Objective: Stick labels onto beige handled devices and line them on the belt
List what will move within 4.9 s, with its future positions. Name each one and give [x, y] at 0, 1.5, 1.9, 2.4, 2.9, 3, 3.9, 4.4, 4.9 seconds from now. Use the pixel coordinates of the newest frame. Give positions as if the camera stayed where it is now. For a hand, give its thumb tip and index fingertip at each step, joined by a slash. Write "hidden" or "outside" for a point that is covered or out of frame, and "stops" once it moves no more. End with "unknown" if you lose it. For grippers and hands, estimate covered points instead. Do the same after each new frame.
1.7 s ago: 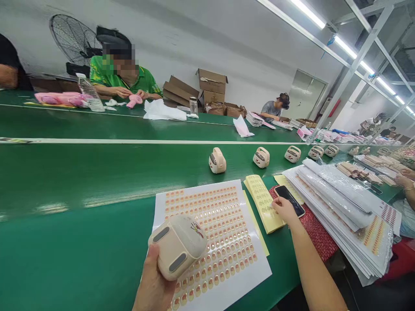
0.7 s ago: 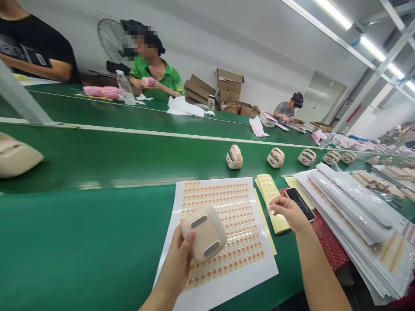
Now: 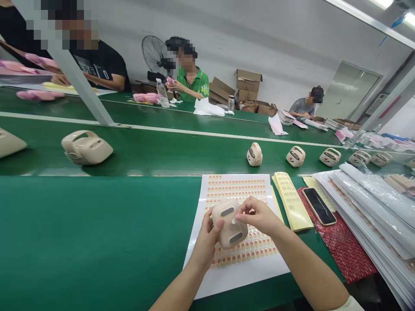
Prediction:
beige handled device: [230, 224] [211, 218] [200, 212] [199, 209] [190, 210] [189, 211] [190, 214] [187, 214] [188, 210]
left hand: [222, 216]/[221, 207] [192, 212]/[202, 201] [175, 208]/[197, 196] [177, 210]/[192, 197] [170, 212]/[186, 198] [172, 212]/[186, 199] [173, 216]/[188, 201] [173, 216]/[182, 201] [170, 212]/[185, 200]
right hand: [235, 220]/[238, 220] [295, 205]/[294, 206] [233, 183]/[231, 178] [224, 179]/[221, 182] [210, 193]/[214, 198] [201, 207]/[207, 210] [201, 208]/[204, 215] [193, 214]/[203, 194] [223, 176]/[222, 170]

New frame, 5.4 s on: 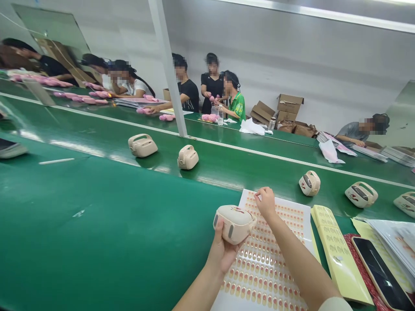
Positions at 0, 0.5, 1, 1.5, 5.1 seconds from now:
beige handled device: [234, 224] [255, 242] [256, 246] [256, 246] hidden
left hand: [225, 218]/[230, 211] [265, 262]/[252, 223] [259, 265]/[255, 226] [258, 262]/[256, 228] unknown
right hand: [256, 195]/[254, 197] [260, 226]/[261, 228] [262, 234]/[262, 236] [265, 237]/[264, 240] unknown

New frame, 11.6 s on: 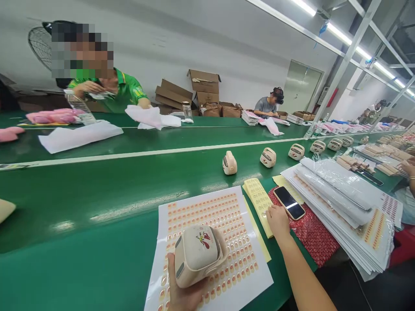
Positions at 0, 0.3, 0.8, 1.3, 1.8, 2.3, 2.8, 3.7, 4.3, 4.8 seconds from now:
beige handled device: [194, 253] [198, 252] [199, 253] [197, 256] [194, 259] [193, 259] [193, 259] [194, 257] [192, 261] [143, 264]
right hand: [269, 211]/[265, 214] [269, 211]/[265, 213] [269, 209]/[267, 212] [264, 210]/[265, 213] [212, 246]/[217, 243] [211, 246]/[214, 245] [213, 245]/[211, 248] [224, 254]/[222, 257] [271, 198]/[270, 200] [182, 204]/[179, 199]

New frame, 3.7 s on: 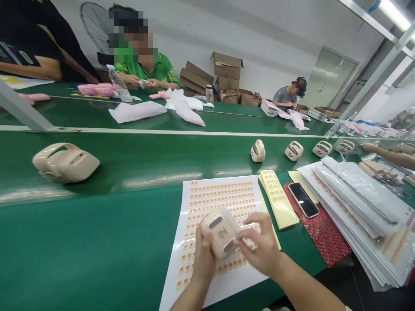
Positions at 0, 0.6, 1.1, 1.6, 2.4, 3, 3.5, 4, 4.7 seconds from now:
beige handled device: [220, 233] [216, 236] [183, 228] [164, 224] [158, 227] [160, 227] [163, 227] [155, 231] [162, 226]
left hand: [208, 227]/[211, 216] [195, 231]/[209, 216] [152, 236]/[171, 217] [136, 239]/[155, 215] [133, 241]/[151, 213] [134, 241]/[153, 216] [138, 241]/[159, 212] [131, 250]/[153, 216] [139, 241]/[157, 213]
right hand: [240, 236]/[238, 238] [284, 193]/[283, 195] [201, 184]/[199, 179] [197, 189]/[195, 189] [169, 221]/[176, 218] [175, 217]/[177, 217] [174, 222]/[179, 216] [194, 197]/[188, 191] [196, 195]/[194, 197]

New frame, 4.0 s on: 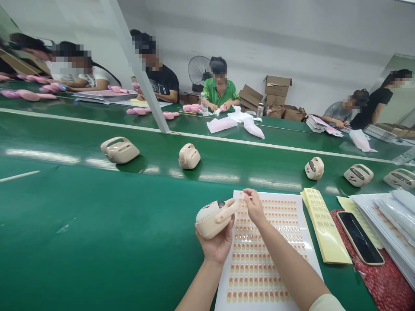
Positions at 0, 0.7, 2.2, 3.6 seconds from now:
beige handled device: [215, 219] [219, 216] [256, 238] [244, 236]
left hand: [200, 227]/[215, 206] [205, 222]/[217, 204] [254, 250]/[252, 224] [248, 255]/[234, 215]
right hand: [242, 198]/[238, 192] [242, 198]/[240, 199] [258, 234]/[258, 231] [253, 218]/[259, 224]

